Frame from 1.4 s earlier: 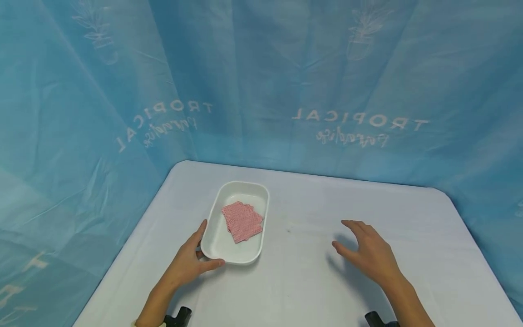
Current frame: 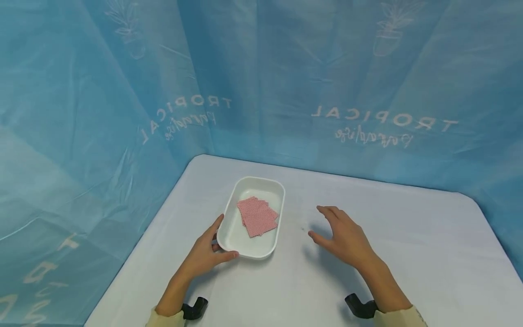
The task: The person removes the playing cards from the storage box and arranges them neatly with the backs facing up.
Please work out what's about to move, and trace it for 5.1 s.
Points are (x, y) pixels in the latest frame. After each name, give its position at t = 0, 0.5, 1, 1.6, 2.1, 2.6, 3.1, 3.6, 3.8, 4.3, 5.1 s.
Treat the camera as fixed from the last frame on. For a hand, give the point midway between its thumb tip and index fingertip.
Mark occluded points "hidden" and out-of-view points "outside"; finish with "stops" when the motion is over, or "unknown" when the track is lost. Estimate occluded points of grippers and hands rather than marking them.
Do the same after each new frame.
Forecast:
red-backed playing card: (261, 223) (261, 223) (261, 223) (258, 224) (256, 223) (257, 224) (257, 223) (257, 222) (257, 220) (261, 218) (278, 214)
right hand: (313, 220) (297, 213) (267, 210) (257, 218) (255, 226) (256, 228) (257, 231) (257, 228) (257, 221) (258, 215) (275, 212)

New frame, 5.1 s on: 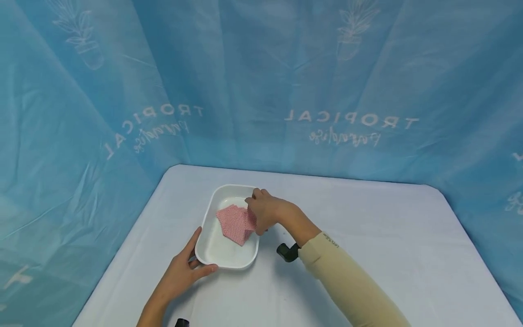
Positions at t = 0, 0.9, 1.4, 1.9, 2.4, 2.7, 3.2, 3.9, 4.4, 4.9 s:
red-backed playing card: (255, 220) (275, 214) (281, 216) (283, 218) stops
right hand: (253, 218) (274, 211) (280, 216) (284, 219) (274, 208) (265, 202) (244, 204) (236, 225) (236, 232) (240, 235)

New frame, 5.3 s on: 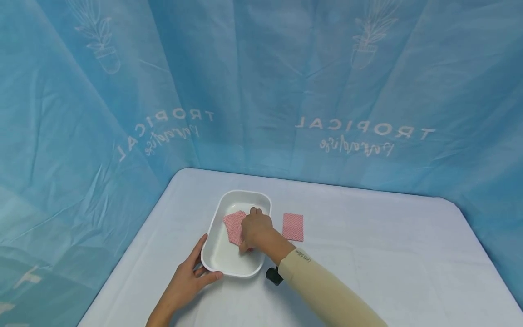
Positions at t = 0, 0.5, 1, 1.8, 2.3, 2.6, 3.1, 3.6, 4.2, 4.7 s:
red-backed playing card: (249, 236) (249, 235) (249, 234) (250, 228) (254, 226) (257, 224) (269, 220) (281, 219) (295, 219) (305, 222)
right hand: (246, 244) (245, 245) (245, 244) (243, 236) (246, 230) (252, 227) (264, 221) (277, 220) (292, 220) (300, 226)

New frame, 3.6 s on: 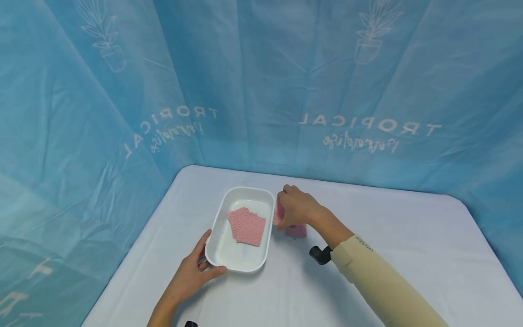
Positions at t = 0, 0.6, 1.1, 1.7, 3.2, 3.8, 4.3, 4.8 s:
red-backed playing card: (284, 215) (299, 216) (309, 219) (317, 223) (321, 227) stops
right hand: (280, 217) (295, 217) (303, 223) (310, 225) (305, 219) (287, 207) (271, 210) (258, 217)

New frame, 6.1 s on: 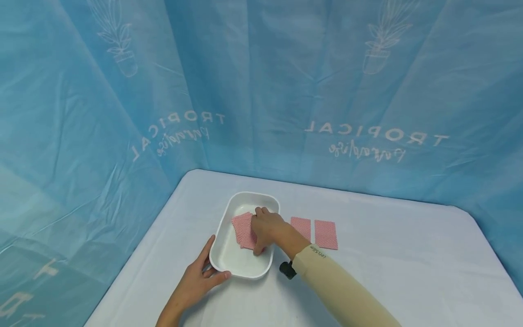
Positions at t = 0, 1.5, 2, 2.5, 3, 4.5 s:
red-backed playing card: (256, 235) (256, 232) (257, 229) (256, 229) (256, 226) (277, 223)
right hand: (255, 238) (255, 237) (256, 232) (253, 230) (255, 226) (275, 223)

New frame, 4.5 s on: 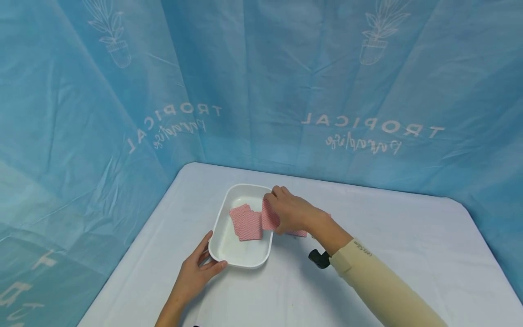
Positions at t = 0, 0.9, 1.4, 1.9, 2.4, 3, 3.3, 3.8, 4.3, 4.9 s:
red-backed playing card: (274, 215) (284, 215) (291, 217) (299, 218) (306, 220) (314, 223) (318, 223) (327, 225) (336, 225) (345, 226)
right hand: (271, 215) (281, 217) (287, 219) (296, 220) (303, 221) (312, 224) (317, 224) (325, 226) (333, 227) (343, 227)

